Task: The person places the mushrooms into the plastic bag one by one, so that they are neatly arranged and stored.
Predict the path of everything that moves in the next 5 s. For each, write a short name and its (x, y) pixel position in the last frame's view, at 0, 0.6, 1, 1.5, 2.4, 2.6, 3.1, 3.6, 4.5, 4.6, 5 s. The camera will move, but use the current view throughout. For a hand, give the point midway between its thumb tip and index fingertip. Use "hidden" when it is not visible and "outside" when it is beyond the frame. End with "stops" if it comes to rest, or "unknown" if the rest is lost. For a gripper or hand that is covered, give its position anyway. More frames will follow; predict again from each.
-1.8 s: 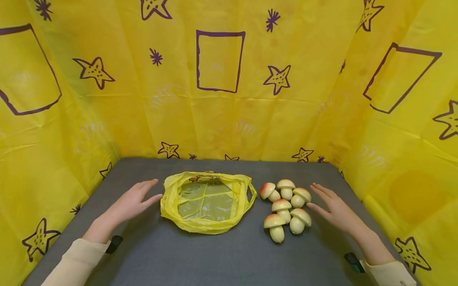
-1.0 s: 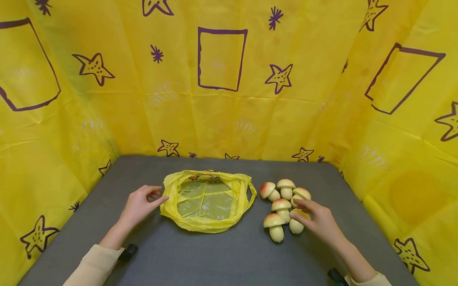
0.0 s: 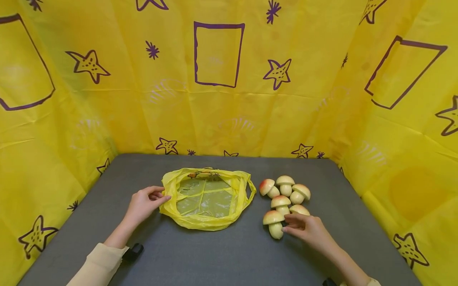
cream toy mushroom with red-tipped cap: (274, 224) (272, 225) (269, 226) (264, 226) (262, 225) (262, 224) (256, 218) (248, 210) (233, 200) (232, 199) (226, 192)
right hand: (282, 226) (277, 227) (273, 230) (266, 234) (263, 235) (262, 233) (256, 227) (246, 218) (232, 209) (231, 208) (225, 200)

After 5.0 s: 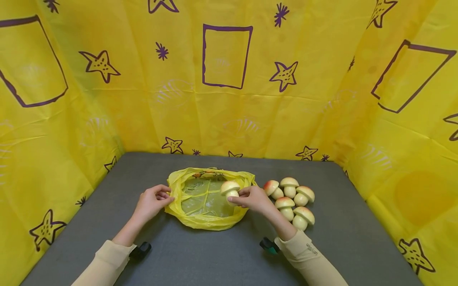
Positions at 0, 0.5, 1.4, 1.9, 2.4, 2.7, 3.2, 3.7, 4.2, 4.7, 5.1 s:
cream toy mushroom with red-tipped cap: (231, 191) (225, 186) (213, 178) (208, 175) (205, 174) (202, 175) (199, 178) (197, 183) (197, 185) (197, 185) (194, 186)
right hand: (230, 200) (222, 195) (210, 186) (205, 182) (203, 179) (199, 180) (195, 184) (195, 189) stops

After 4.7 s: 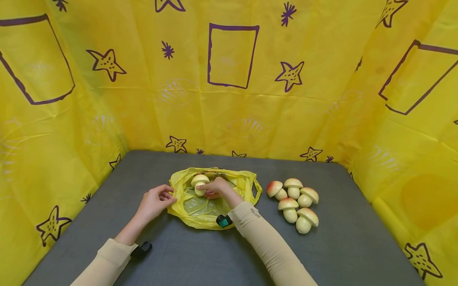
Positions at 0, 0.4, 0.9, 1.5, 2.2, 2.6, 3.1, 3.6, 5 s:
right hand: (199, 189) (198, 190) (196, 191) (200, 191) (214, 185) (225, 184) (243, 182) (260, 185) (305, 207)

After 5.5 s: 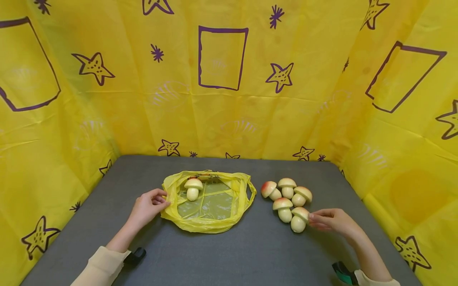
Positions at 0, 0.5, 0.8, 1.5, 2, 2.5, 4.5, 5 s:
cream toy mushroom with red-tipped cap: (300, 219) (300, 219) (302, 217) (301, 216) (301, 216) (303, 215) (287, 194) (274, 188)
right hand: (309, 219) (310, 228) (311, 225) (306, 222) (305, 221) (307, 221) (286, 201) (275, 193)

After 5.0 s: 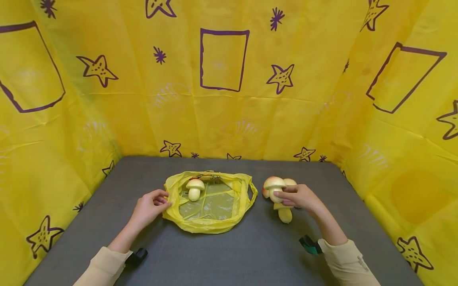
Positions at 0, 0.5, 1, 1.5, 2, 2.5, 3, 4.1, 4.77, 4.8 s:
cream toy mushroom with red-tipped cap: (275, 188) (263, 185) (253, 183) (244, 180) (233, 179) (223, 178) (218, 179) (214, 184) stops
right hand: (276, 193) (264, 189) (254, 186) (244, 184) (233, 183) (222, 182) (216, 183) (213, 189) stops

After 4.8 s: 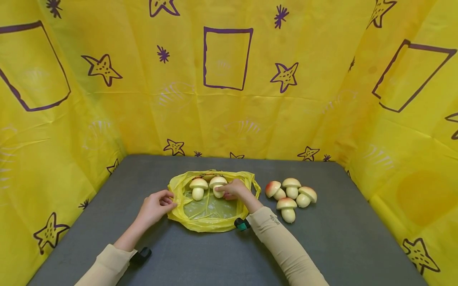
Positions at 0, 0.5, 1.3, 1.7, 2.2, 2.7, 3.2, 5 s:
right hand: (217, 190) (216, 191) (214, 193) (214, 194) (218, 192) (220, 191) (228, 190) (272, 189)

